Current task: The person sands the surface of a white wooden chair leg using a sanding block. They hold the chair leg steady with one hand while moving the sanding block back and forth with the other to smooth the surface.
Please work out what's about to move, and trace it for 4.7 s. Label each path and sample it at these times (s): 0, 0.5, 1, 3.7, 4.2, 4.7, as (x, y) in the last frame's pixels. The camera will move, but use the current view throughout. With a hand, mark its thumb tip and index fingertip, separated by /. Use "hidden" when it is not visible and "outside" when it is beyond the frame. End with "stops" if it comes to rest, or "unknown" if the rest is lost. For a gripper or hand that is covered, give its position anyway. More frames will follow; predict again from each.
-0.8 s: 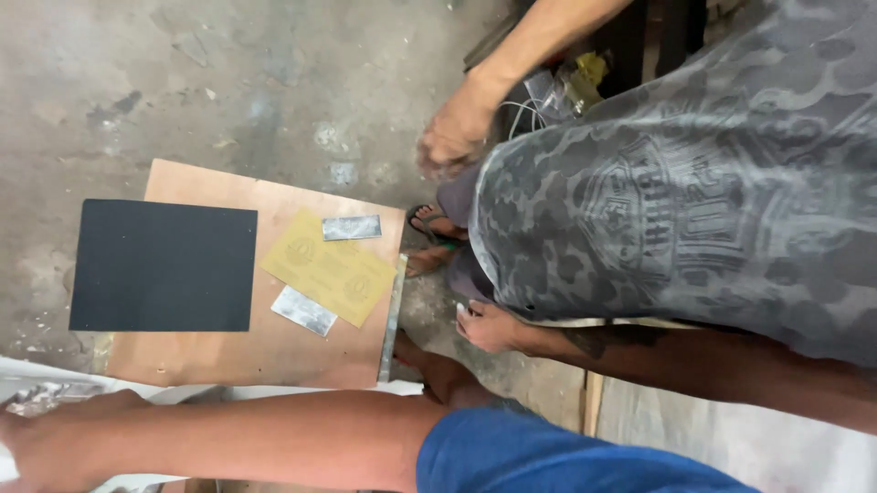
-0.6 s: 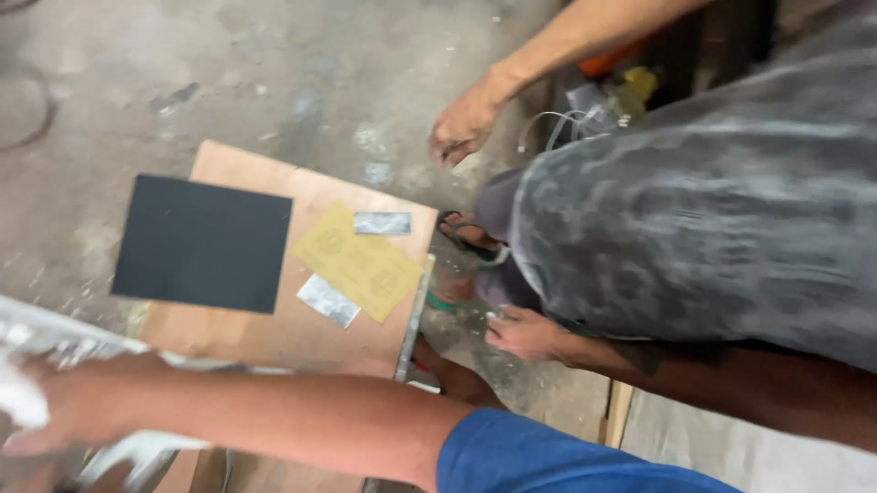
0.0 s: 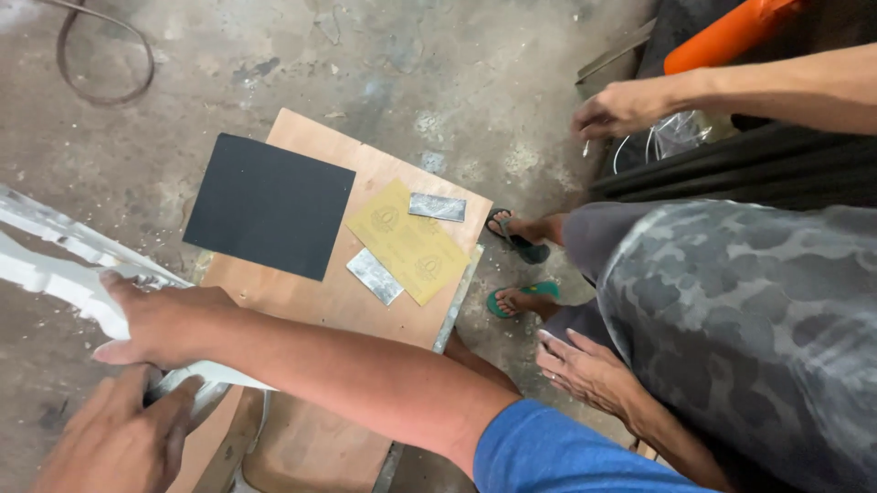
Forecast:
gray sanding block: (189, 403) (137, 420) (146, 404) outside outside outside
left hand: (179, 419)/(193, 385) (159, 432)/(174, 410) (178, 425)/(165, 433) (176, 439)/(179, 456) unknown
right hand: (92, 358)/(106, 269) (98, 359)/(107, 271) (101, 359)/(109, 270) (86, 363)/(105, 272) outside outside

